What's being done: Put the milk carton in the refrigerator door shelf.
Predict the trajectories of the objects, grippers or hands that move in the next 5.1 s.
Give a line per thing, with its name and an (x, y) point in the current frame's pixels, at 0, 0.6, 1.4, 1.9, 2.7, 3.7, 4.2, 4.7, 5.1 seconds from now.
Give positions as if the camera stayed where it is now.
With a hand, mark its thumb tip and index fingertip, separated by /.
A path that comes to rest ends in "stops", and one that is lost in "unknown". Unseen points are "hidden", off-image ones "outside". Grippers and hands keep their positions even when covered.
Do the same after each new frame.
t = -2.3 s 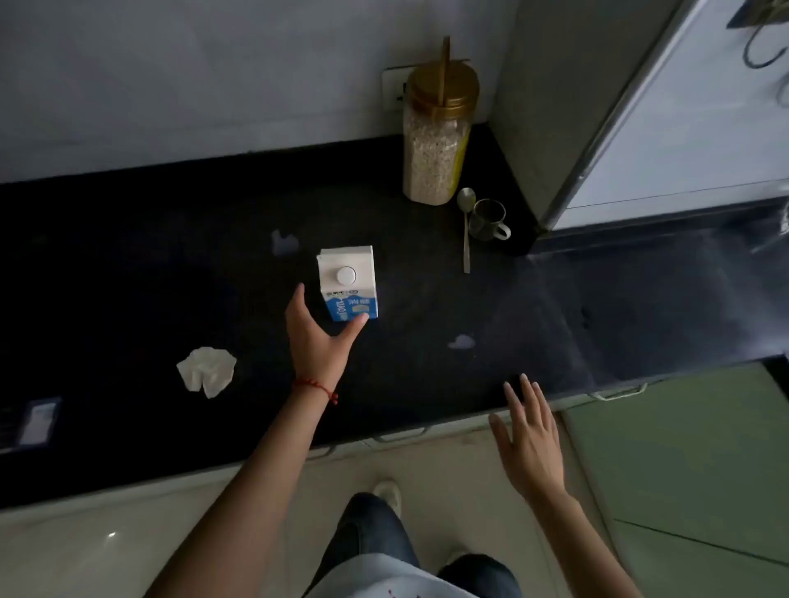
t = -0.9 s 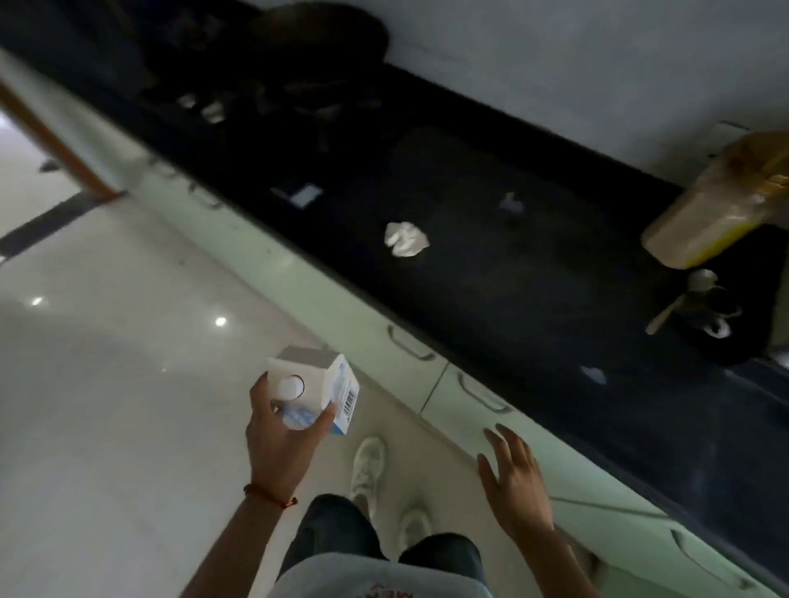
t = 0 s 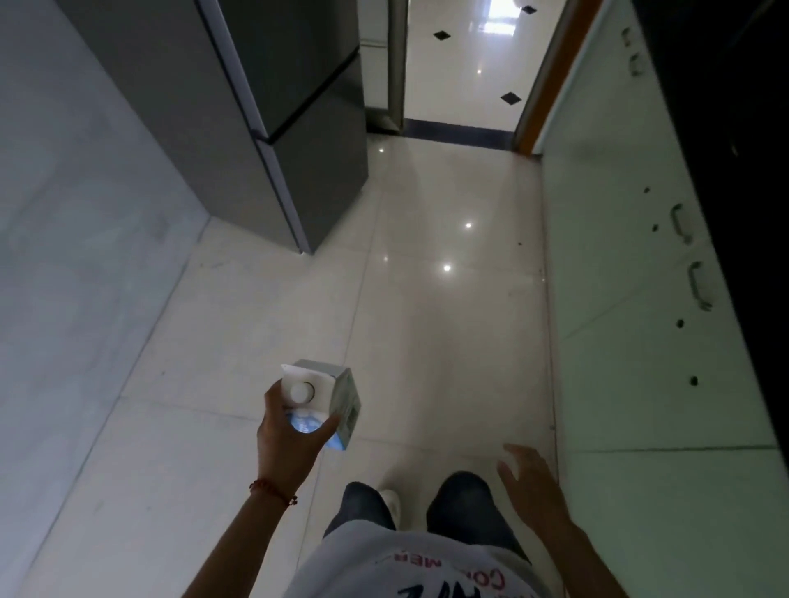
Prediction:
white and blue milk carton: (320, 402) (289, 217) (143, 52) (127, 8) outside outside outside outside outside
gray upper refrigerator door: (293, 49) (293, 49) (293, 49) outside outside outside outside outside outside
left hand: (338, 418)/(295, 380) (308, 234)/(263, 215) (170, 78)/(124, 58) (160, 45)/(107, 11) (170, 14)/outside outside outside outside outside
right hand: (501, 460)/(504, 441) (437, 256)/(438, 254) (257, 67)/(265, 54) outside outside outside outside outside outside

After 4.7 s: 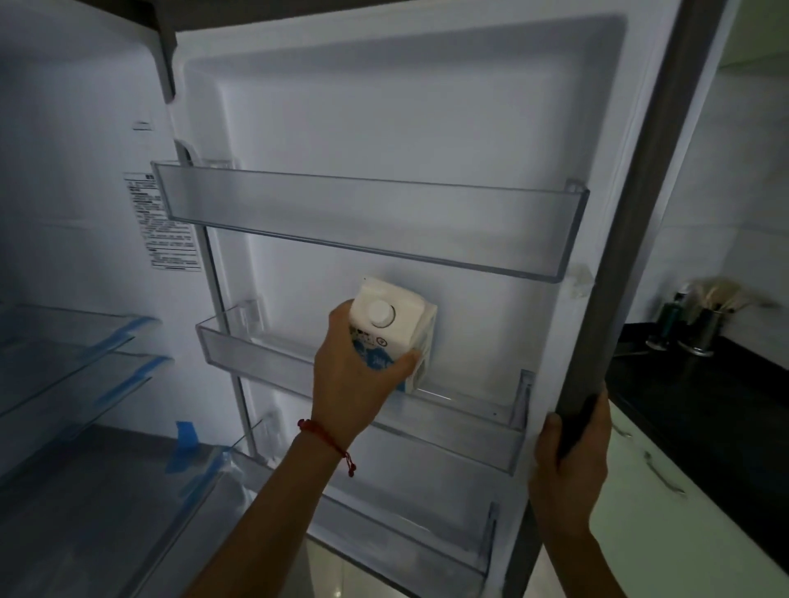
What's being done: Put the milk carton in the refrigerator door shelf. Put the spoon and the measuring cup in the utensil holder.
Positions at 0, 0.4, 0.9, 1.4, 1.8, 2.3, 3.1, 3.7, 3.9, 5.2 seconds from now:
white and blue milk carton: (392, 333) (379, 373) (379, 373) (379, 373) (379, 373) hidden hidden hidden hidden hidden
gray upper refrigerator door: (413, 296) (414, 295) (420, 316) (318, 433) outside outside outside hidden hidden hidden
left hand: (428, 359)/(376, 306) (408, 361)/(349, 317) (447, 489)/(437, 445) outside unknown
right hand: (551, 411)/(602, 376) (550, 424)/(603, 385) (560, 488)/(592, 430) outside outside outside outside unknown

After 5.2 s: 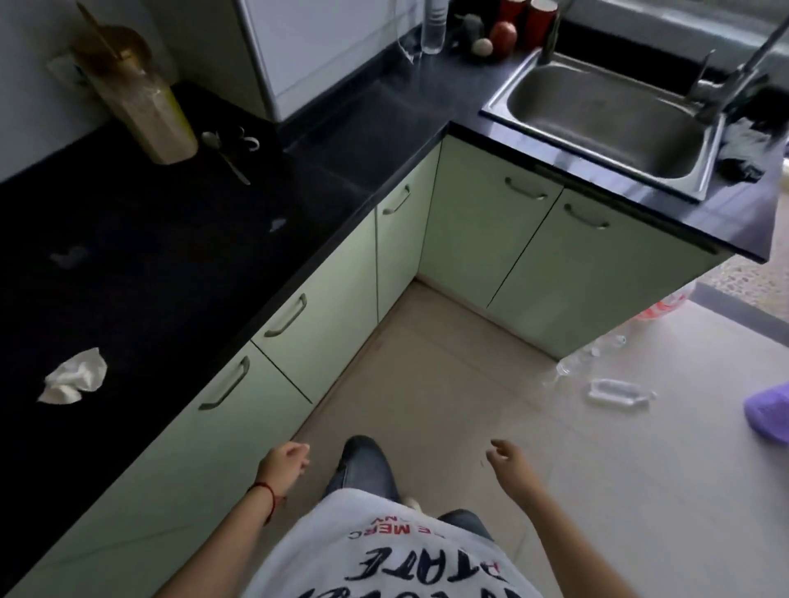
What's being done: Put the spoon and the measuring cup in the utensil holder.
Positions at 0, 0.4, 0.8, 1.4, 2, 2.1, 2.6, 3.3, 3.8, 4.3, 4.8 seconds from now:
metal spoon: (224, 157) (224, 157) (224, 157) (224, 157) (224, 157) (224, 157) (224, 152) (240, 166) (242, 168) (223, 209) (274, 450)
clear measuring cup: (243, 141) (243, 141) (243, 141) (243, 141) (236, 137) (245, 137) (295, 139) (315, 145) (313, 143) (297, 147) (240, 302)
left hand: (306, 449)/(311, 459) (328, 355)/(333, 360) (359, 286)/(365, 284) (287, 250)/(269, 251) (280, 246)/(275, 266) (272, 234)/(264, 253) (222, 143)/(211, 152) (237, 159)/(234, 162) (234, 163)/(236, 164) (223, 206)/(227, 203) (286, 440)/(285, 428)
right hand: (488, 455)/(490, 446) (465, 338)/(465, 335) (443, 264)/(441, 263) (289, 135)/(284, 134) (248, 138)/(253, 154) (256, 137)/(263, 153) (310, 144)/(314, 157) (329, 151)/(335, 163) (326, 149)/(332, 161) (313, 149)/(322, 163) (267, 291)/(281, 293)

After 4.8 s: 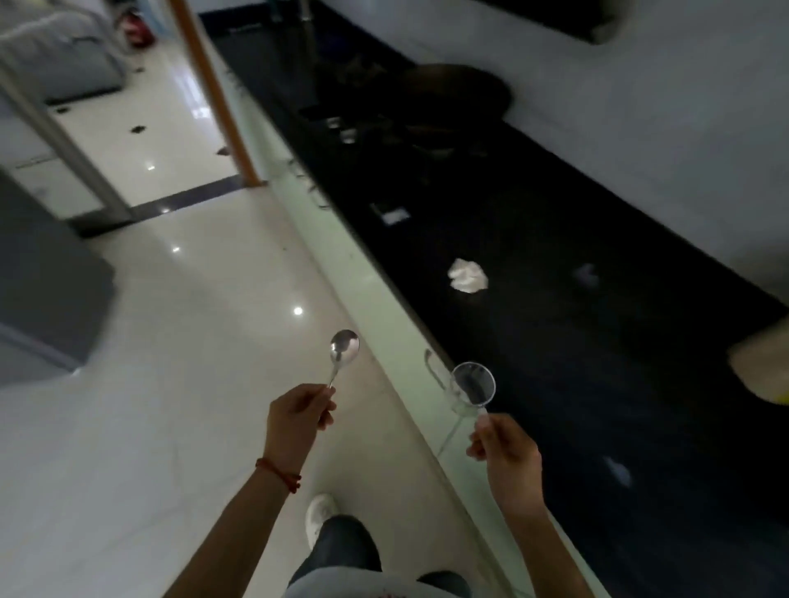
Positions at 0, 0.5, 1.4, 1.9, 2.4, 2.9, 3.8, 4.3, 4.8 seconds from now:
metal spoon: (330, 383) (121, 360) (32, 223) (37, 134) (96, 67) (146, 27) outside outside outside
clear measuring cup: (471, 388) (225, 310) (128, 150) (126, 102) (166, 49) (198, 20) outside outside outside
left hand: (328, 393)/(337, 395) (112, 365)/(117, 361) (24, 215)/(30, 209) (32, 129)/(32, 121) (92, 58)/(95, 54) (141, 18)/(144, 16) outside outside outside
right hand: (480, 418)/(471, 432) (253, 334)/(241, 343) (152, 168)/(145, 170) (144, 119)/(138, 123) (182, 68)/(175, 66) (209, 41)/(200, 37) (251, 7)/(245, 6) outside outside

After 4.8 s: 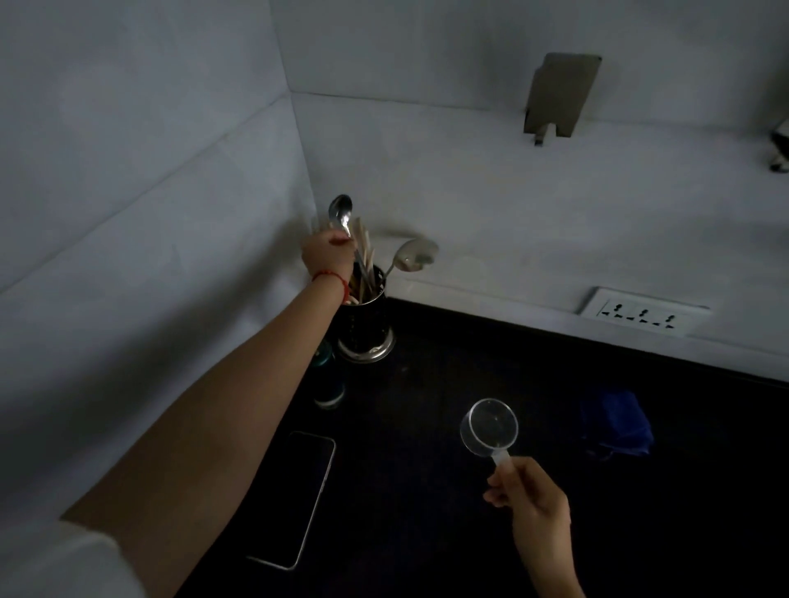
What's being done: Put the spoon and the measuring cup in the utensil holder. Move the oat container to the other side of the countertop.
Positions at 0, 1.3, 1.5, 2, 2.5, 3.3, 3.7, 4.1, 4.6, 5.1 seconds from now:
metal spoon: (351, 243) (360, 282) (360, 282) (360, 282) (360, 282) hidden hidden hidden hidden hidden
clear measuring cup: (489, 428) (468, 347) (463, 337) (465, 338) (469, 345) hidden hidden hidden hidden hidden
left hand: (354, 247)/(355, 242) (420, 415)/(413, 383) (418, 415)/(412, 382) (420, 416)/(412, 383) (456, 448)/(457, 418) outside outside outside unknown
right hand: (500, 464)/(489, 472) (478, 368)/(468, 374) (473, 354)/(467, 363) (484, 358)/(485, 360) (591, 536)/(595, 524) unknown

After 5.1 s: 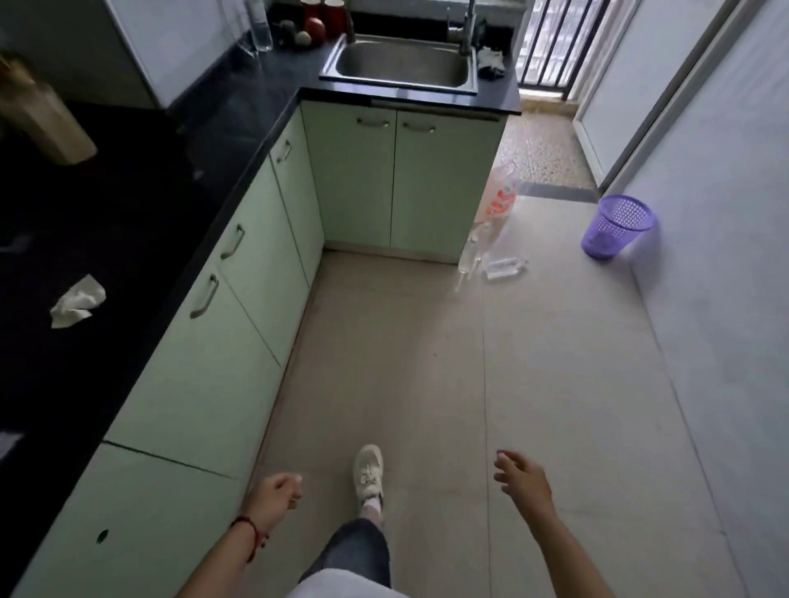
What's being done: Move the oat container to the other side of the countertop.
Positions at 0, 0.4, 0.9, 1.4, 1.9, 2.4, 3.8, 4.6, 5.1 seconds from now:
oat jar with gold lid: (47, 117) (47, 117) (47, 117) (47, 117) (47, 117) (47, 117) (56, 124) (60, 86) (157, 183)
left hand: (296, 481)/(303, 486) (337, 303)/(342, 305) (350, 216)/(354, 218) (311, 221)/(314, 229) (245, 156)/(248, 150) (135, 124)/(131, 129) (80, 112)/(14, 113) (42, 39)/(24, 79) (146, 129)/(139, 187)
right hand: (497, 458)/(490, 455) (479, 333)/(475, 333) (465, 226)/(462, 228) (387, 170)/(384, 173) (299, 130)/(293, 127) (149, 90)/(141, 94) (65, 96)/(52, 106) (55, 31)/(40, 75) (136, 130)/(104, 163)

